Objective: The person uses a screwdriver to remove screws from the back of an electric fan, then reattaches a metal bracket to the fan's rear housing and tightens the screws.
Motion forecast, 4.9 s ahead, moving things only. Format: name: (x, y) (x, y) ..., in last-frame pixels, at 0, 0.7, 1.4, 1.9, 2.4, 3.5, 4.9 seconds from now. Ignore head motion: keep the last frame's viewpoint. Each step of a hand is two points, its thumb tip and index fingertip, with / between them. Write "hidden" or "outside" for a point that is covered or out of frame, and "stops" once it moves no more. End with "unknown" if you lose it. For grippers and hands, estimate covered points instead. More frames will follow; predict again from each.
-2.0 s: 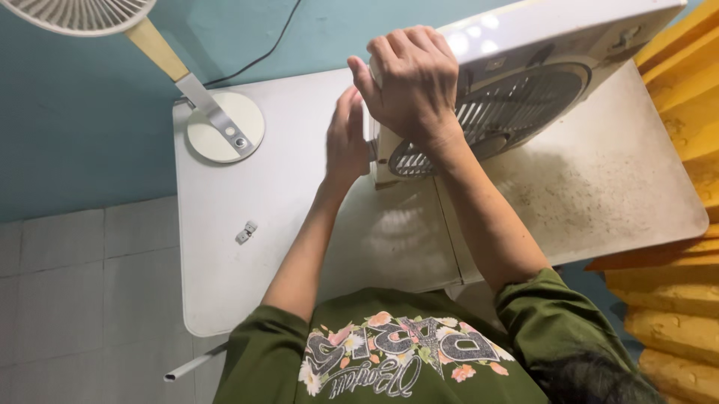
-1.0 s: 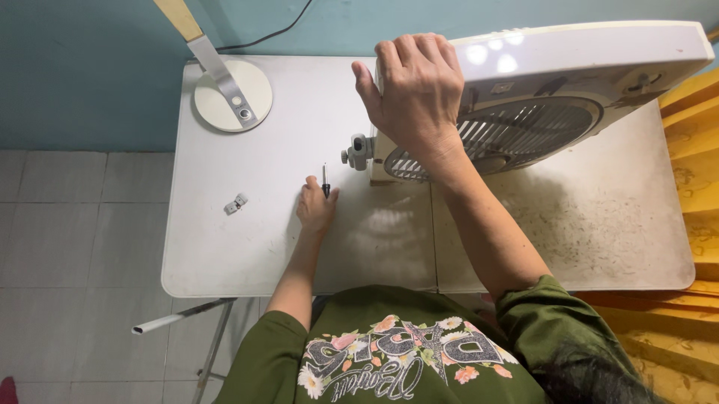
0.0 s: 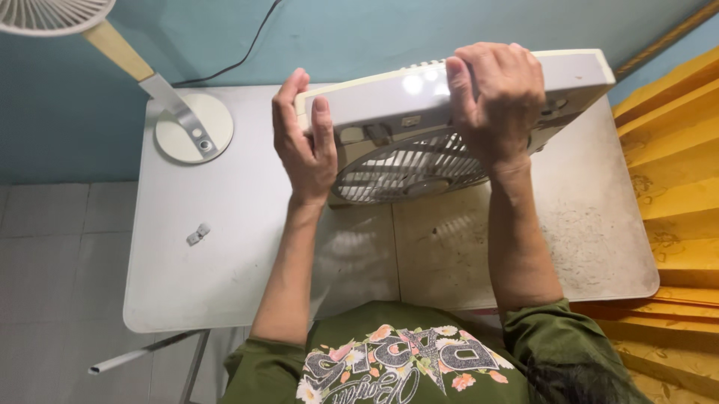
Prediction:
cream and grey box fan: (438, 129) (516, 123) (491, 171) (432, 270) outside outside (359, 355)
left hand: (320, 101)/(301, 75) (459, 107)/(410, 64) (403, 158)/(375, 143) (336, 279)/(303, 247) outside outside outside/(177, 397)
right hand: (456, 62)/(461, 66) (505, 49)/(512, 64) (496, 97)/(518, 121) (466, 212)/(487, 230) outside outside (467, 312)/(459, 299)

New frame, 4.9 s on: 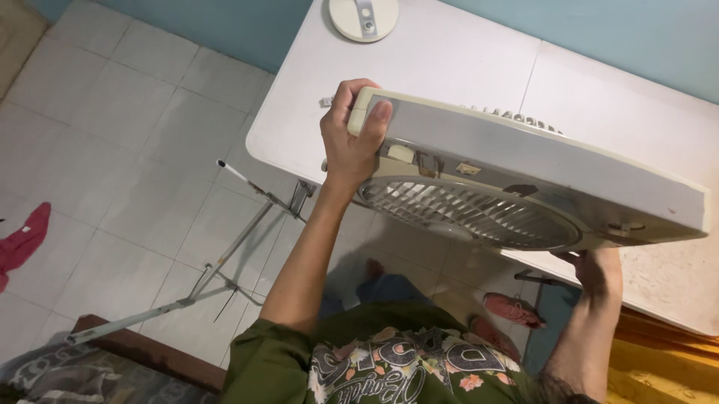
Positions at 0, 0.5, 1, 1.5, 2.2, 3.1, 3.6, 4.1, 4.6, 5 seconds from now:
cream and grey box fan: (500, 180) (437, 206) (328, 230) (237, 245) (123, 214) (119, 149) (130, 140) (139, 145) (128, 146) (125, 154)
left hand: (386, 103)/(377, 95) (280, 132)/(281, 125) (105, 223)/(124, 207) outside outside outside outside outside outside outside
right hand: (590, 211)/(572, 210) (538, 237)/(527, 232) (444, 229)/(437, 228) (379, 203)/(373, 209) (298, 133)/(290, 138) (238, 60)/(237, 68) (243, 61)/(242, 64) (260, 89)/(249, 78) (246, 71)/(242, 74) (244, 90)/(234, 79)

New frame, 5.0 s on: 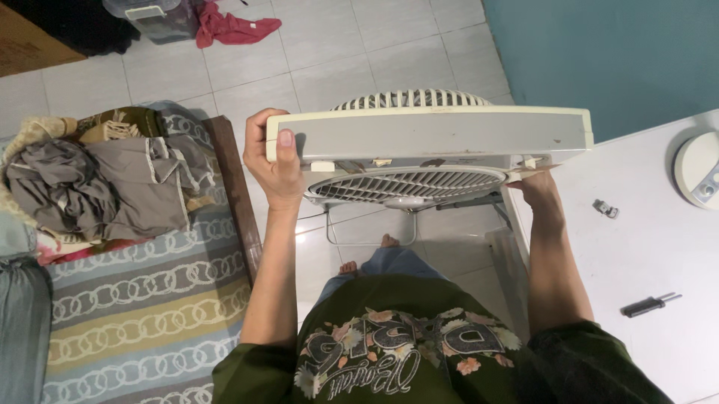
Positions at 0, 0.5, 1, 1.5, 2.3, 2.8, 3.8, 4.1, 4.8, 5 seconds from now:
cream and grey box fan: (418, 154) (407, 152) (396, 154) (417, 153) (411, 152) (406, 148) (390, 165) (395, 169) (384, 174) (382, 173)
left hand: (286, 132)/(283, 118) (275, 128)/(273, 118) (273, 128)/(270, 117) (252, 123)/(283, 115) (293, 190)/(295, 151) (294, 190)/(292, 155) (268, 152)/(274, 111) (336, 128)/(337, 141) (336, 154)/(337, 164) (336, 154)/(337, 159)
right hand: (508, 165)/(507, 148) (503, 161)/(498, 150) (361, 182)/(354, 101) (379, 174)/(366, 104) (379, 182)/(362, 108) (370, 178)/(352, 105) (371, 193)/(344, 136) (367, 191)/(354, 148) (360, 200)/(347, 169) (359, 196)/(345, 164)

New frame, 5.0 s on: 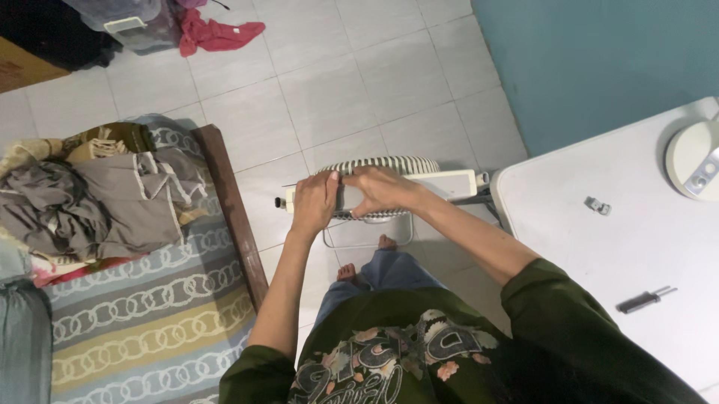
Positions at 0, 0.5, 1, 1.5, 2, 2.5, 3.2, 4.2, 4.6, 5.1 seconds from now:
cream and grey box fan: (380, 191) (375, 184) (364, 180) (360, 178) (362, 176) (363, 179) (361, 178) (353, 175) stops
left hand: (335, 175)/(336, 178) (336, 168)/(336, 170) (323, 182)/(308, 159) (291, 198)/(272, 163) (294, 189)/(277, 159) (297, 174)/(280, 159) (295, 165)/(262, 149) (407, 203)/(410, 181) (460, 225)/(468, 216) (510, 244)/(516, 238)
right hand: (358, 214)/(344, 182) (356, 207)/(344, 170) (402, 195)/(421, 148) (431, 186)/(451, 146) (433, 175)/(454, 136) (429, 157)/(455, 123) (428, 151)/(456, 129) (471, 177)/(480, 163) (526, 207)/(527, 200) (590, 272)/(617, 278)

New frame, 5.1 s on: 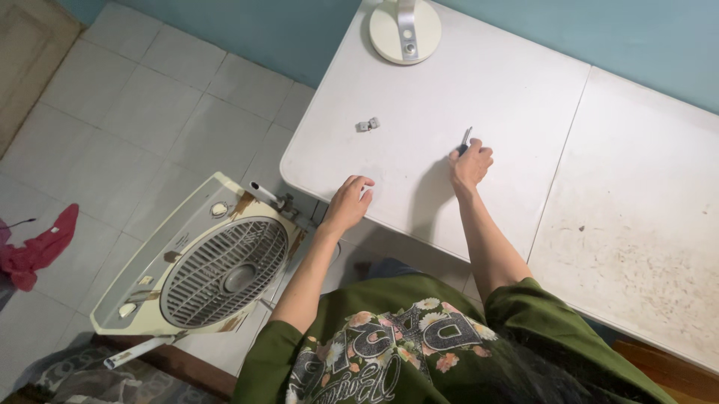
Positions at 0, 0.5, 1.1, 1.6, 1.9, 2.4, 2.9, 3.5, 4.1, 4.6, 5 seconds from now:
dark-handled screwdriver: (463, 147) (455, 131) (396, 101) (389, 95) (385, 104) (350, 130) (294, 144) (268, 161) (290, 156) (290, 149) (294, 151)
small grey plastic cap: (362, 127) (362, 127) hidden hidden hidden hidden (288, 163) (288, 166) stops
left hand: (373, 190)/(373, 181) (388, 188)/(387, 179) (394, 182)/(390, 175) (390, 176)/(386, 169) (385, 172)/(380, 164) (321, 165)/(301, 157) (286, 169)/(274, 157) (282, 170)/(276, 160) (272, 154)/(285, 159) (277, 151)/(277, 156) (277, 153)/(275, 154)
right hand: (454, 148)/(474, 133) (441, 132)/(451, 120) (381, 116)/(380, 104) (380, 109)/(383, 102) (376, 116)/(380, 105) (329, 144)/(327, 142) (279, 157)/(281, 159) (275, 168)/(278, 156) (279, 159)/(284, 168) (281, 159)/(290, 166) (282, 160)/(291, 161)

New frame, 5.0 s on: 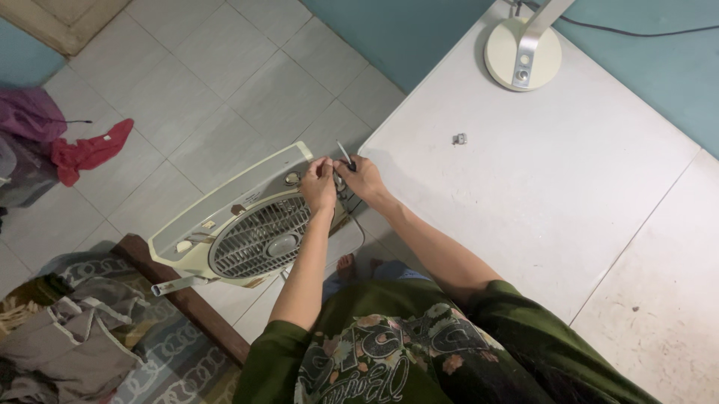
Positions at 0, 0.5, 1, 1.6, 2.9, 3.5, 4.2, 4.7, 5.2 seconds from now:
dark-handled screwdriver: (351, 164) (405, 156) (486, 147) (476, 144) (465, 143) (418, 169) (383, 190) (365, 202) (349, 202)
small grey plastic cap: (334, 165) (350, 170) stops
left hand: (330, 151)/(326, 149) (378, 176)/(381, 162) (441, 208)/(442, 199) (444, 220)/(445, 211) (443, 214)/(442, 207) (428, 168)/(424, 168) (383, 181)/(388, 183) (368, 204)/(367, 197) (352, 206)/(352, 198)
right hand: (331, 159)/(339, 161) (393, 152)/(390, 150) (480, 145)/(479, 132) (474, 153)/(468, 130) (465, 143)/(463, 142) (422, 171)/(423, 167) (409, 188)/(408, 185) (384, 178)/(380, 179) (366, 183)/(362, 183)

